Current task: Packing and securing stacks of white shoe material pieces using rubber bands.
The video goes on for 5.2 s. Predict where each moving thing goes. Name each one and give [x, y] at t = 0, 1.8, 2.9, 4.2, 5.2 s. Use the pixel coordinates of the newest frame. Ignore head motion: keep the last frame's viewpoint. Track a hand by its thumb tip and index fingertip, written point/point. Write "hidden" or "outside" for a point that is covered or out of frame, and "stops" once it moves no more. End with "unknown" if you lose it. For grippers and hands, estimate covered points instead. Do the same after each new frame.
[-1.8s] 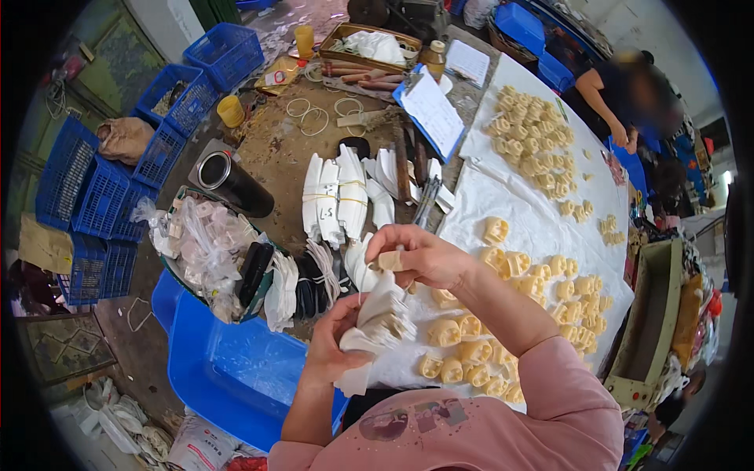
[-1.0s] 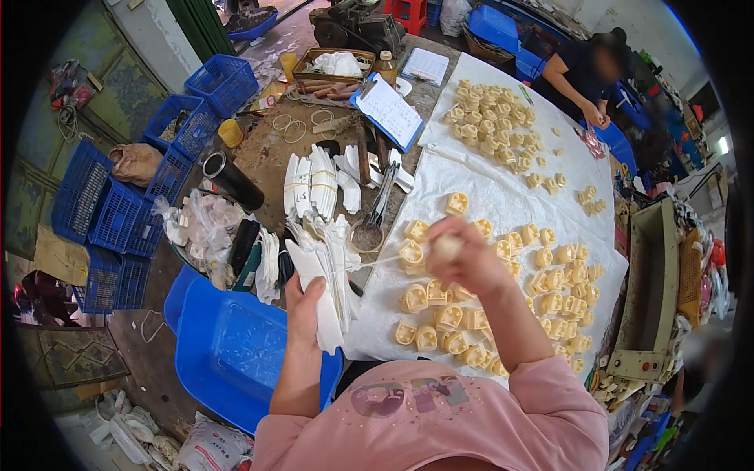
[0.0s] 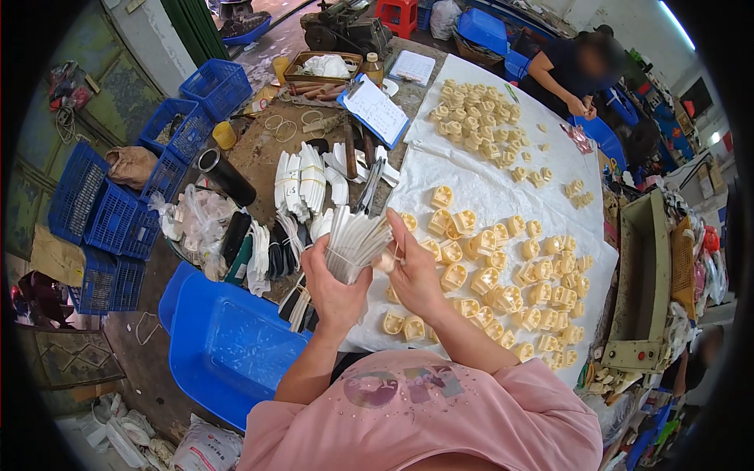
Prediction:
stack of white shoe material pieces: [353, 245] [349, 276] [358, 248] [356, 260] [359, 292]
rubber band: [348, 258] [346, 265] [360, 251] [360, 265] [368, 289]
left hand: [363, 265]/[326, 236] [352, 274]/[340, 245] [364, 256]/[343, 233] [366, 270]/[349, 251] [363, 281]/[370, 272]
right hand: [378, 254]/[390, 211] [396, 285]/[375, 261] [374, 283]/[376, 245] [376, 290]/[378, 263] [377, 294]/[375, 283]

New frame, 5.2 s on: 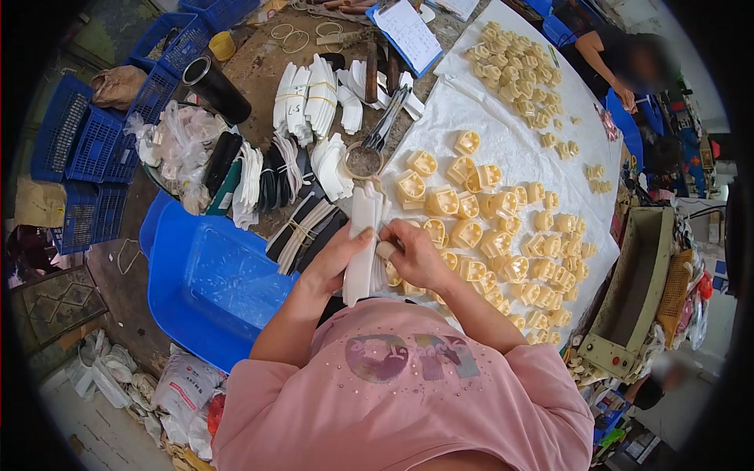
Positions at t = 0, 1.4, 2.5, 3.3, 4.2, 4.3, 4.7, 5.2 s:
stack of white shoe material pieces: [364, 241] [358, 234] [364, 266] [362, 255] [340, 247] stops
thin stack of white strips: hidden hidden hidden hidden [430, 304] [444, 311] [489, 291] [497, 299]
white shoe material strip: hidden hidden hidden hidden hidden hidden [344, 228] [332, 213]
left hand: [372, 230]/[379, 217] [360, 215]/[367, 205] [363, 276]/[349, 234] [359, 254]/[353, 239] [429, 284]/[439, 281] [445, 293]/[452, 289] [352, 247]/[333, 229] [333, 229]/[324, 225]
right hand: [386, 248]/[385, 234] [377, 254]/[377, 239] [438, 27]/[435, 22] [446, 225]/[445, 214] [436, 322]/[435, 308] [439, 326]/[437, 314] [479, 311]/[482, 303] [491, 319]/[498, 304]

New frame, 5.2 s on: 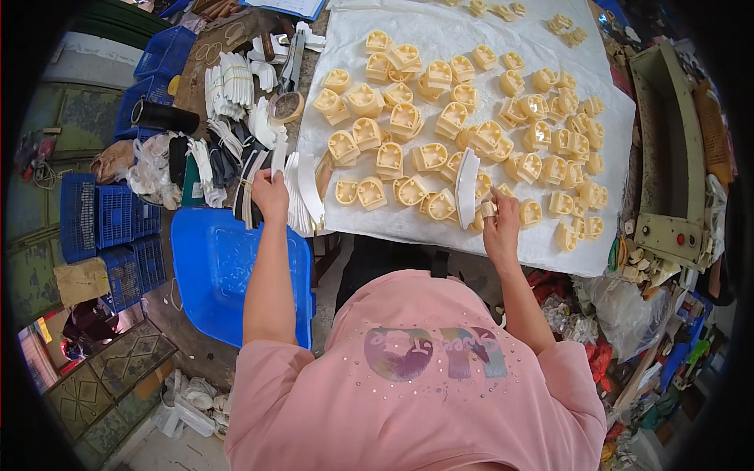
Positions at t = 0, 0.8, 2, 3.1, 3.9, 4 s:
wooden-handled awl: hidden [424, 192] hidden [472, 198] [459, 189] [460, 189]
white shoe material strip: [278, 159] [410, 217] [439, 196] [445, 190] [459, 221] [459, 220]
left hand: [282, 172]/[277, 172] [413, 196]/[422, 204] [429, 192]/[447, 188] [446, 185]/[456, 182] [461, 202]/[471, 200] [462, 204]/[472, 202]
right hand: [487, 211]/[489, 190] [444, 216]/[430, 193] [503, 289]/[497, 285] [490, 232]/[484, 204] [472, 221]/[466, 196] [471, 220]/[466, 195]

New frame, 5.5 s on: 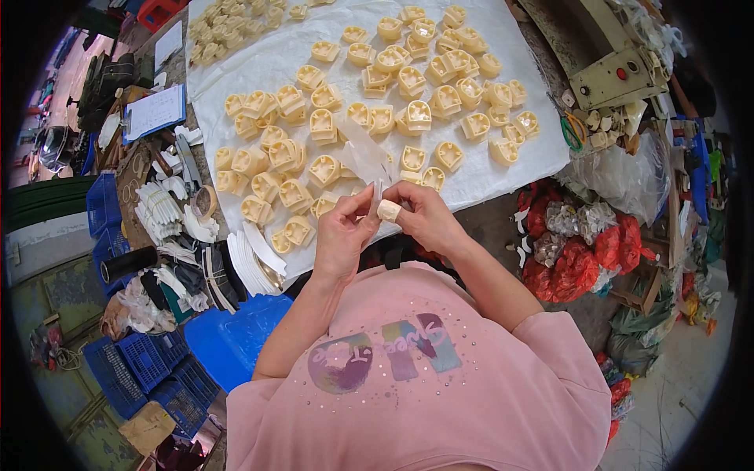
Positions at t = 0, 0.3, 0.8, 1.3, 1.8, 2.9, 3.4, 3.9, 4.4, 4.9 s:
wooden-handled awl: hidden hidden [473, 201] [455, 198] [436, 196] hidden [423, 223] [444, 228] [461, 214] hidden
thin stack of white strips: [353, 159] [353, 159] [353, 159] [353, 159] [353, 159] [353, 159] [353, 159] [369, 175] [371, 171] [350, 172]
white shoe material strip: [373, 203] [364, 209] [346, 177] [375, 185] [351, 173] hidden hidden hidden hidden hidden
shiny gold-faced strip: hidden [373, 201] [446, 174] [437, 182] [400, 175] [348, 192] [358, 184] [371, 179] [373, 175] hidden
translucent backing film: [363, 151] [347, 166] [396, 149] [437, 136] [399, 139] [383, 178] [396, 186] [425, 184] [442, 177] [443, 169]
left hand: [380, 215]/[376, 187] [360, 205]/[367, 187] [360, 195]/[379, 182] [366, 204]/[390, 185] [366, 202]/[362, 184] [347, 204]/[346, 188] [370, 203]/[365, 191] [377, 195]/[371, 187] [382, 188]/[367, 179] [317, 222]/[307, 207]
right hand: [380, 208]/[382, 203] [380, 205]/[375, 203] [463, 168]/[461, 161] [456, 171]/[457, 163] [420, 164]/[421, 156] [403, 188]/[404, 159] [405, 200]/[406, 183] [442, 193]/[439, 189] [459, 192]/[459, 188] [445, 193]/[450, 175]

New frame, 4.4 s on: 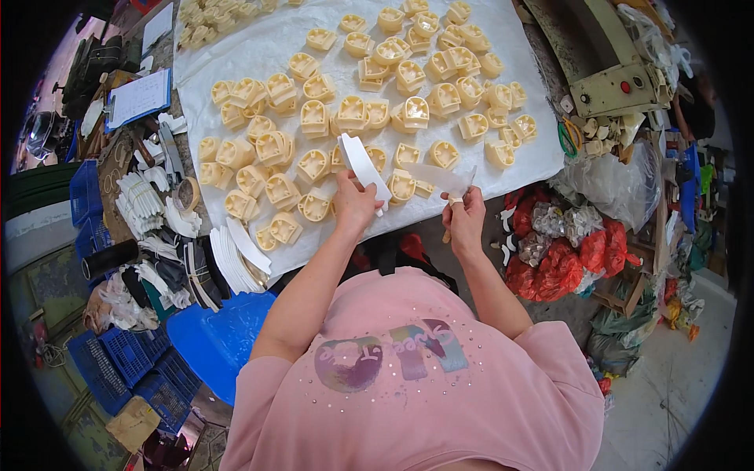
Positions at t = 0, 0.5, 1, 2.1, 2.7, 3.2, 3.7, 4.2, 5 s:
wooden-handled awl: [454, 217] hidden hidden [323, 209] [357, 231] [388, 249] [350, 232] [313, 214] [326, 215]
translucent backing film: [436, 178] [439, 171] [388, 189] hidden [378, 257] [366, 191] [318, 228] [321, 233] [338, 254]
white shoe material strip: hidden [247, 243] [236, 235] [331, 246] [249, 218] [311, 223] [271, 220] [289, 210] [309, 223]
left hand: [373, 186]/[357, 175] [304, 219]/[294, 204] [242, 242]/[230, 239] [320, 218]/[343, 215] [236, 198]/[247, 185] [311, 210]/[296, 196] [280, 219]/[285, 202] [301, 221]/[303, 197] [293, 200]/[317, 188]
right hand: [453, 194]/[453, 190] [440, 196]/[446, 177] [412, 200]/[403, 186] [359, 229]/[332, 211] [409, 265]/[383, 264] [357, 224]/[359, 199] [344, 223]/[321, 205] [344, 218]/[313, 210] [350, 221]/[317, 210]

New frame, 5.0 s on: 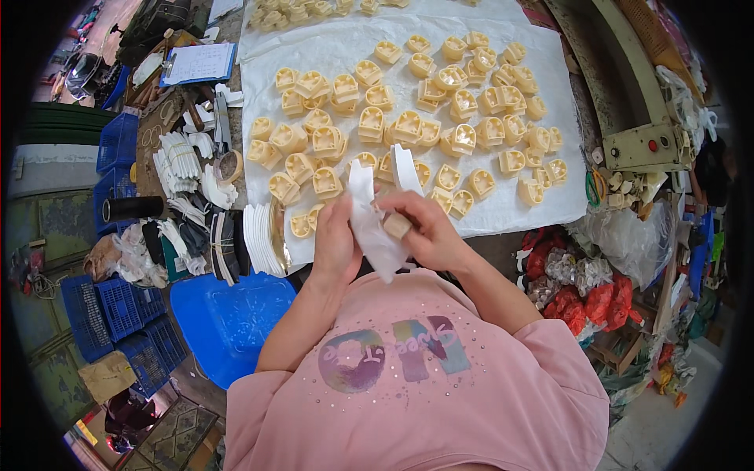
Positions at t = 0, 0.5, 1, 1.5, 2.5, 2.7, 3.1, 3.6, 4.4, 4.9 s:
wooden-handled awl: [379, 210] [510, 270] [494, 288] [500, 248] [460, 216] [465, 217] [465, 214] [462, 211] [460, 215] [518, 213]
translucent backing film: [383, 247] [515, 242] [533, 271] hidden hidden hidden hidden hidden hidden hidden
white shoe material strip: [365, 212] [395, 183] [495, 295] [493, 264] [435, 221] [429, 224] [430, 226] [427, 223] [427, 222] [412, 188]
shiny gold-faced strip: hidden hidden hidden hidden hidden hidden hidden hidden [433, 222] [487, 218]
left hand: [348, 190]/[371, 186] [392, 192]/[405, 189] [492, 293]/[489, 293] [490, 264]/[489, 268] [442, 209]/[434, 210] [440, 212]/[433, 213] [437, 212]/[432, 211] [435, 208]/[430, 207] [433, 211]/[432, 197] [399, 206]/[410, 203]
right hand: [398, 220]/[374, 202] [533, 240]/[532, 238] [530, 283]/[531, 277] [517, 232]/[504, 225] [435, 231]/[447, 221] [436, 234]/[440, 226] [442, 227]/[441, 225] [443, 228]/[438, 224] [443, 223]/[448, 223] [499, 215]/[501, 209]

